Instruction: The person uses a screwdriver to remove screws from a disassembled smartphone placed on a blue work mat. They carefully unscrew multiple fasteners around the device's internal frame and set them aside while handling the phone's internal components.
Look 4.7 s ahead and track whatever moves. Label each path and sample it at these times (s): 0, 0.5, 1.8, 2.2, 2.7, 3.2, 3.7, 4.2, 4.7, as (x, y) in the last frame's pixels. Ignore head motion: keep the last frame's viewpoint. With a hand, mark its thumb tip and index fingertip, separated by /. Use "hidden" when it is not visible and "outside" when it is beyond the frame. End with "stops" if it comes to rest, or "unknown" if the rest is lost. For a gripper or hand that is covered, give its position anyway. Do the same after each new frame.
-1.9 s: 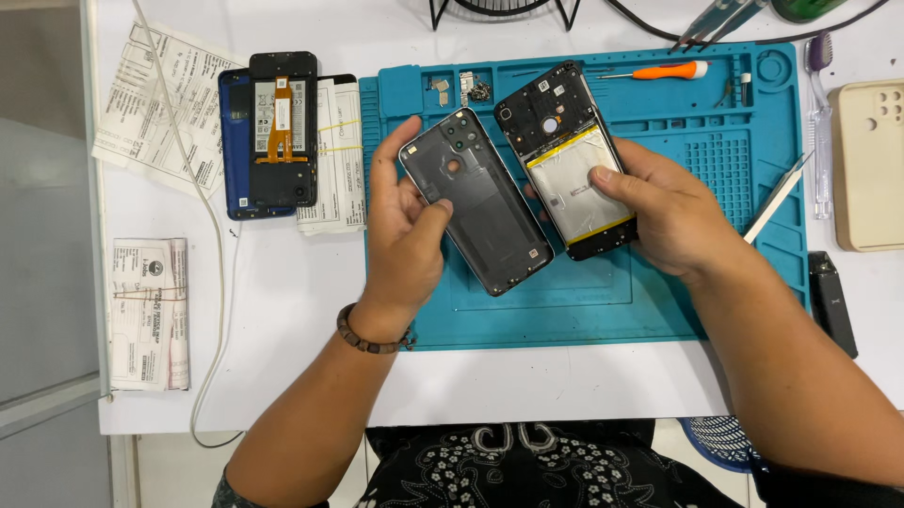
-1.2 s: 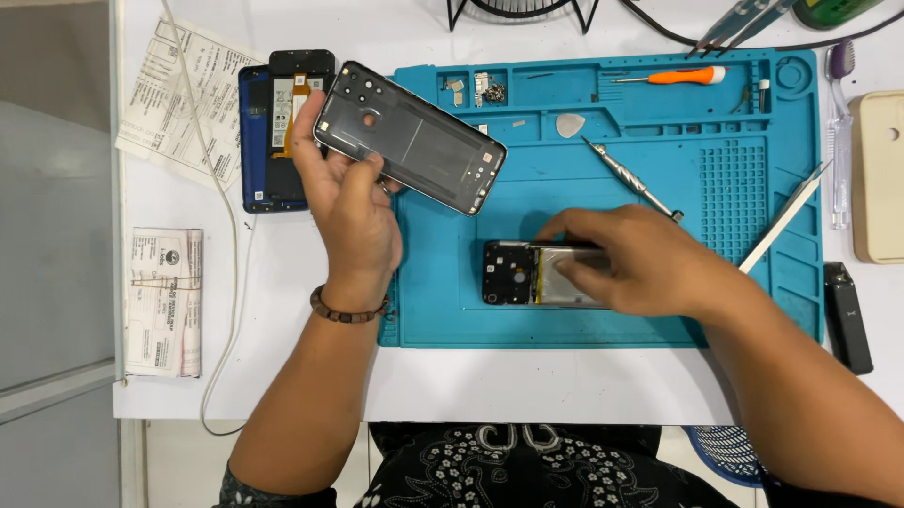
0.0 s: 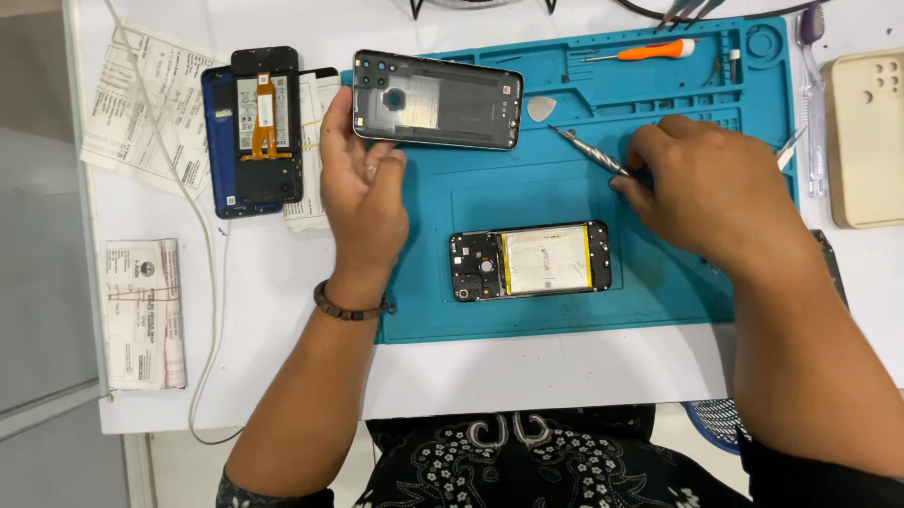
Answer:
gray phone back cover: (436, 102) (449, 117) stops
silver precision screwdriver: (600, 158) (667, 119) (517, 213) (527, 211) (506, 242) (501, 239) (505, 233) (506, 236) (516, 232)
left hand: (392, 152)/(347, 91) (399, 164)/(351, 105) (440, 228)/(458, 207) (428, 214)/(437, 219) (431, 213)/(435, 218) (429, 210)/(436, 218) (411, 221)/(425, 229) (439, 222)/(441, 213) (437, 223)/(446, 210)
right hand: (622, 183)/(643, 167) (667, 111)/(691, 106) (496, 218)/(500, 179) (508, 216)/(516, 178) (478, 245)/(512, 237) (503, 249)/(505, 228) (503, 241)/(516, 224) (494, 238)/(519, 231) (489, 243)/(527, 218)

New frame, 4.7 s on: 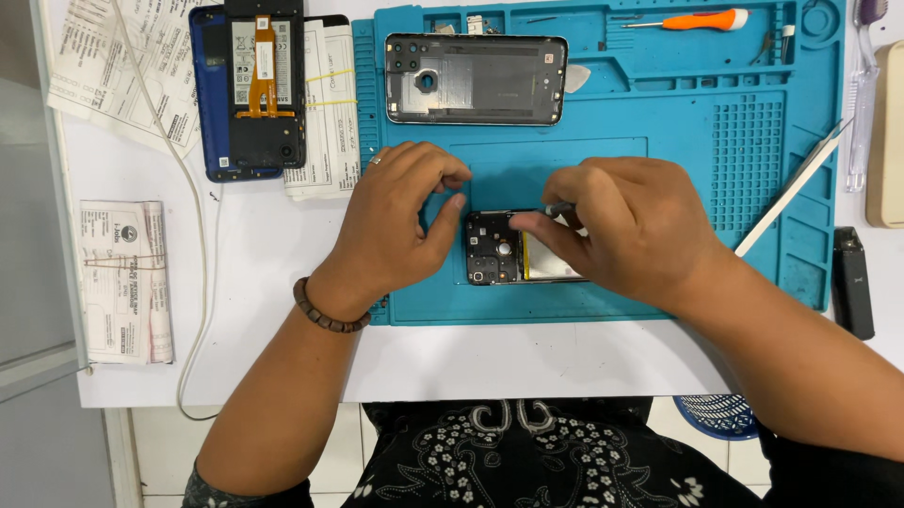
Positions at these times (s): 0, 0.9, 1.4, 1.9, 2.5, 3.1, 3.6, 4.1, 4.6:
silver precision screwdriver: (552, 212) (555, 209) (550, 210) (546, 216) (549, 209) (551, 211) (555, 208) (584, 181) (598, 176)
left hand: (460, 198)/(469, 184) (463, 200)/(465, 204) (468, 202)/(471, 205) (468, 203)/(471, 206) (468, 204)/(471, 205) (468, 203)/(468, 204) (471, 203)/(471, 206) (517, 215)/(508, 221) (480, 99)/(480, 88)
right hand: (517, 223)/(562, 197) (519, 241)/(558, 193) (526, 232)/(556, 195) (559, 221)/(558, 201) (539, 224)/(563, 196) (548, 226)/(564, 199) (545, 215)/(566, 196) (569, 193)/(617, 161) (577, 185)/(628, 161)

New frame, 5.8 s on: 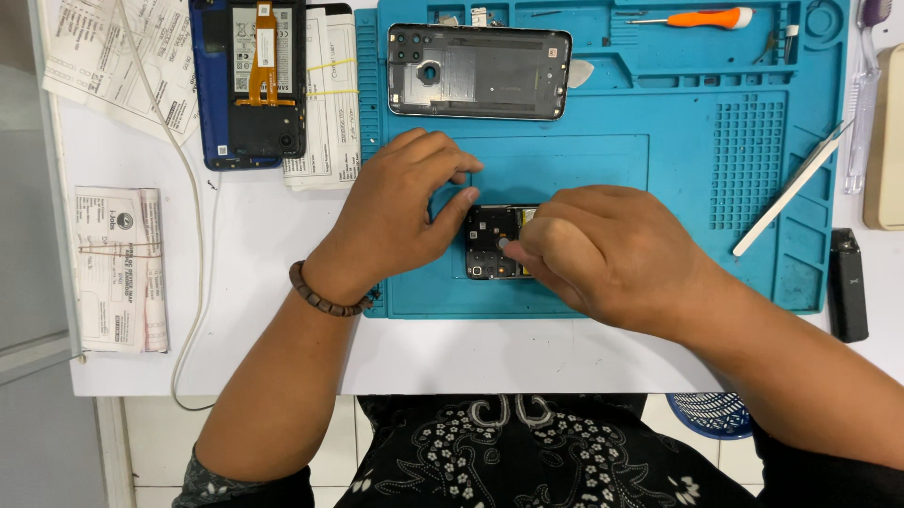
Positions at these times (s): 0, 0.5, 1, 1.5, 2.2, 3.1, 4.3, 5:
right hand: (513, 240)/(553, 250) (514, 269)/(549, 223) (551, 234)/(559, 227) (530, 237)/(549, 237) (554, 234)/(552, 239) (518, 241)/(569, 233) (542, 236)/(555, 236) (549, 235)/(567, 225)

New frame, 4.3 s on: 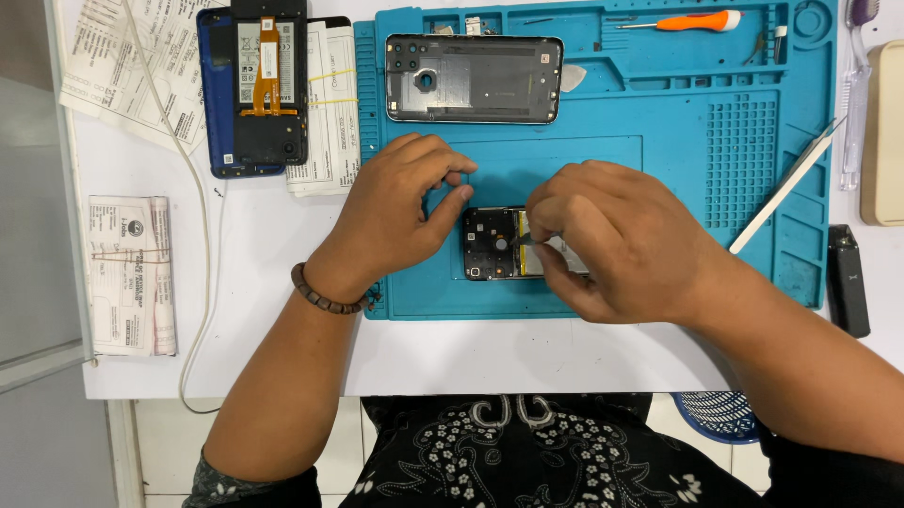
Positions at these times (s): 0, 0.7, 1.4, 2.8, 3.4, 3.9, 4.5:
opened phone body with silver battery: (547, 243) (547, 243) (547, 243) (547, 243) (547, 243) (547, 241) (545, 213)
silver precision screwdriver: (531, 237) (542, 231) (601, 178) hidden hidden hidden hidden
left hand: (469, 190)/(476, 174) (471, 190)/(481, 179) (464, 106)/(470, 111) (459, 152)/(457, 164) (461, 162)/(461, 168) (509, 289)/(523, 213) (524, 250)/(513, 184)
right hand: (536, 236)/(547, 235) (543, 235)/(559, 224) (580, 184)/(634, 163) (493, 283)/(540, 288) (562, 273)/(525, 292) (515, 276)/(557, 279) (509, 249)/(559, 237)

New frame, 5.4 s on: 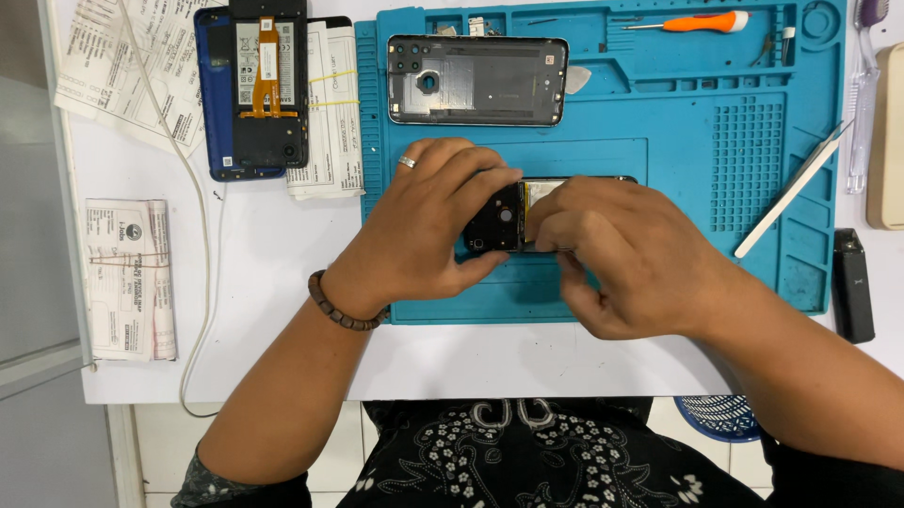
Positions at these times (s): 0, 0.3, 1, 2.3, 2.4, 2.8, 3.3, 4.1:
silver precision screwdriver: (544, 247) (555, 246) (546, 246) (549, 244) (555, 242) (549, 243) (550, 242) (628, 184)
left hand: (510, 259)/(519, 177) (508, 257)/(519, 177) (510, 257)/(519, 177) (512, 259)/(520, 177) (512, 255)/(521, 176) (512, 259)/(523, 173) (522, 264)/(526, 187) (476, 141)/(456, 166)
right hand: (572, 243)/(551, 239) (523, 243)/(565, 238) (537, 242)/(555, 238) (536, 260)/(554, 232) (511, 265)/(566, 230) (531, 265)/(557, 226) (528, 276)/(554, 228) (605, 177)/(675, 170)

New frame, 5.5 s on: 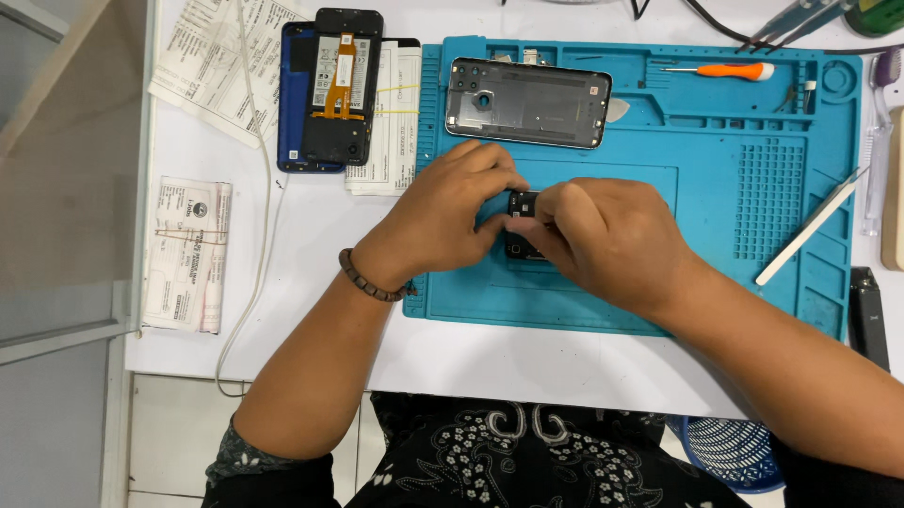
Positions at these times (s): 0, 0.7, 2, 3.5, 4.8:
silver precision screwdriver: hidden hidden (546, 217) (585, 164) (564, 185)
left hand: (505, 220)/(520, 194) (511, 221)/(528, 191) (506, 223)/(522, 198) (533, 189)/(524, 194) (503, 175)/(512, 165)
right hand: (525, 215)/(547, 218) (510, 223)/(550, 212) (544, 214)/(550, 210) (571, 173)/(609, 150) (542, 176)/(565, 172)

